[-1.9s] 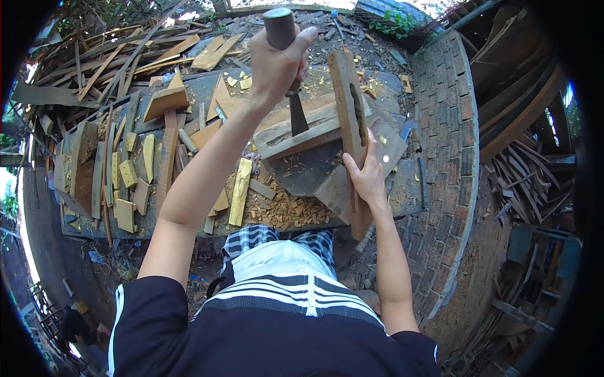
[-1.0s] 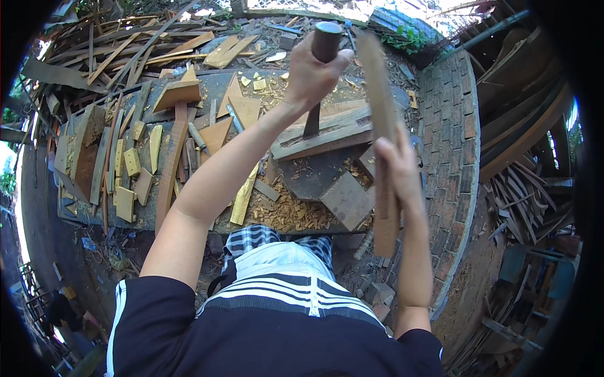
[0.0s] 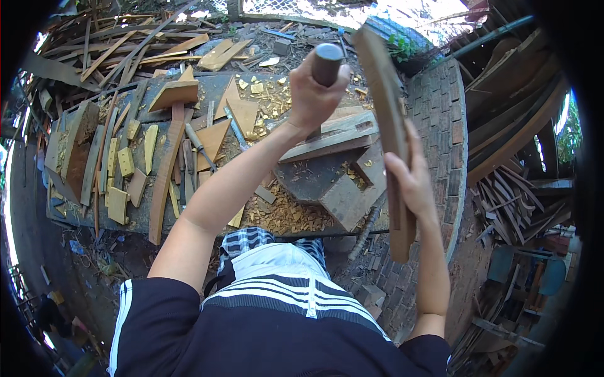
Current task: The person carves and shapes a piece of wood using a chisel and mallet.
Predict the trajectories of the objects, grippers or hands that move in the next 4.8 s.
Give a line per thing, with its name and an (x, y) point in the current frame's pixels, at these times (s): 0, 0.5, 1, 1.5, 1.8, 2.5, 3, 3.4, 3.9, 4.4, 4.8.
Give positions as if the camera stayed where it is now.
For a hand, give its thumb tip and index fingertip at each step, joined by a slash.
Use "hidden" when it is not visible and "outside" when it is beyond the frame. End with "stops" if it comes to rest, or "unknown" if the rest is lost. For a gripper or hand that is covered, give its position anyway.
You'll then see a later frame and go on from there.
wide chisel with dark round handle: (320, 92) (327, 85) (329, 89) (346, 101) (330, 96) (338, 106) (289, 91) (328, 84) (344, 80) (358, 90) (358, 96)
long wooden plank mallet with slot: (393, 141) (355, 157) (354, 157) (439, 152) (432, 150) (417, 136) (364, 156) (361, 155) (360, 155) (426, 132) (432, 131)
left hand: (347, 71)/(339, 63) (363, 67)/(349, 70) (361, 69)/(348, 73) (386, 97)/(371, 83) (359, 85)/(351, 72) (373, 99)/(368, 84) (298, 57)/(288, 63) (348, 58)/(338, 61) (367, 61)/(358, 66) (383, 82)/(377, 74) (388, 87)/(386, 73)
right hand: (389, 156)/(403, 122) (350, 172)/(375, 143) (347, 173)/(373, 145) (446, 138)/(464, 100) (429, 155)/(438, 83) (413, 171)/(437, 108) (355, 165)/(378, 144) (353, 167)/(377, 146) (354, 168)/(375, 148) (422, 145)/(438, 92) (426, 145)/(443, 94)

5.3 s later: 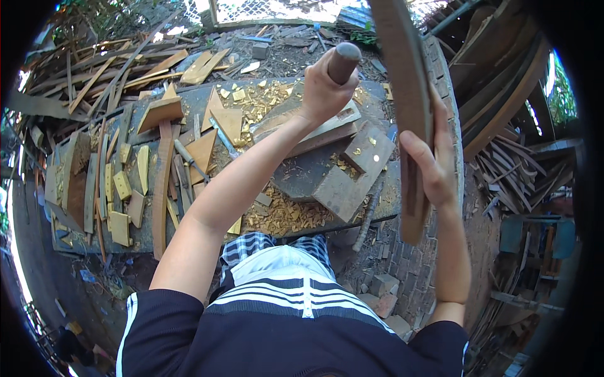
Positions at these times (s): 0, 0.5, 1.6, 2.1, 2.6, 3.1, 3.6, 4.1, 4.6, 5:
wide chisel with dark round handle: (330, 87) (325, 81) (332, 75) (322, 76) (318, 77) (337, 81) (331, 87) (326, 85) (323, 89) (261, 83)
long wooden plank mallet with slot: (413, 113) (354, 154) (351, 149) (347, 145) (346, 146) (357, 158) (408, 105) (413, 100) (357, 153) (351, 141)
left hand: (356, 73)/(350, 64) (349, 70)/(341, 68) (351, 51)/(342, 61) (334, 54)/(328, 60) (325, 53)/(317, 58) (362, 69)/(355, 60) (353, 75)/(350, 60) (354, 72)/(347, 60) (351, 67)/(343, 66) (271, 39)/(261, 51)
right hand: (400, 138)/(420, 84) (347, 161)/(367, 130) (345, 161)/(364, 131) (343, 163)/(360, 135) (343, 163)/(362, 134) (351, 160)/(366, 133) (409, 122)/(408, 75) (412, 121)/(418, 72) (350, 154)/(366, 128) (347, 155)/(362, 131)

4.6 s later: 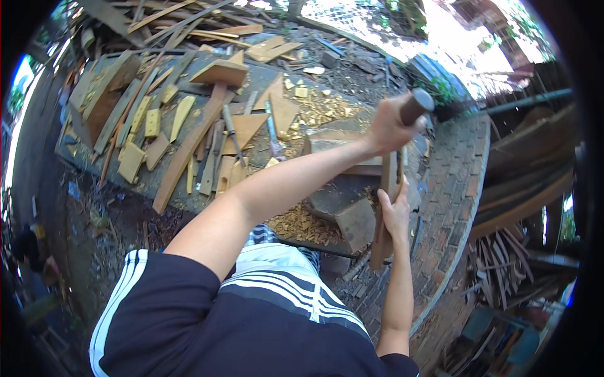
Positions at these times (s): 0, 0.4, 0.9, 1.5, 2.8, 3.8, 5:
wide chisel with dark round handle: (392, 127) (345, 96) (256, 132) (271, 155) stops
long wooden plank mallet with slot: (387, 193) (386, 180) (389, 179) (392, 177) (378, 176) (375, 185) (376, 190)
narrow chisel with worn wooden handle: (217, 146) (217, 146) (217, 146) (217, 146) (403, 115) (422, 135) (424, 151)
left hand: (424, 120)/(417, 116) (366, 60)/(353, 66) (266, 105)/(260, 111) (208, 141)/(206, 141) (411, 103)/(399, 102) (434, 132)/(421, 133) (423, 136)/(410, 139)
right hand: (382, 192)/(404, 174) (378, 191)/(399, 175) (376, 193)/(400, 178) (380, 194)/(402, 181) (368, 189)/(393, 177) (365, 191)/(392, 176) (372, 194)/(390, 171)

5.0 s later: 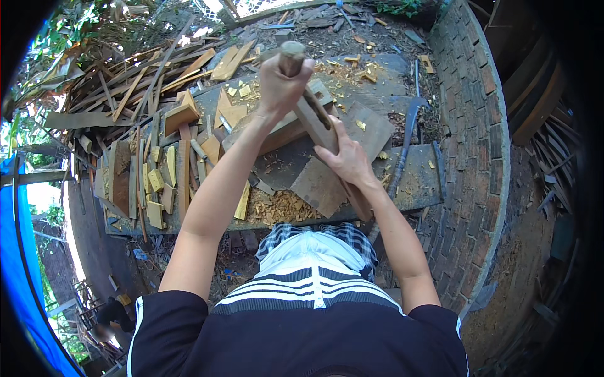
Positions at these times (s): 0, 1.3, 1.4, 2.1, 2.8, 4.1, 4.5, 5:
long wooden plank mallet with slot: (326, 143) (384, 100) (468, 81) (394, 101) (334, 122) (331, 122) stops
narrow chisel with worn wooden handle: (285, 83) (318, 96) (318, 92) (312, 89) (293, 116) (235, 82) stops
left hand: (312, 62)/(301, 75) (357, 86)/(344, 74) (357, 83)/(346, 68) (354, 80)/(341, 68) (317, 110)/(312, 106) (228, 48)/(229, 56) (230, 47)/(225, 57) (237, 49)/(226, 60)
right hand: (323, 149)/(333, 115) (401, 140)/(405, 100) (443, 127)/(444, 92) (391, 126)/(394, 100) (342, 145)/(345, 106) stops

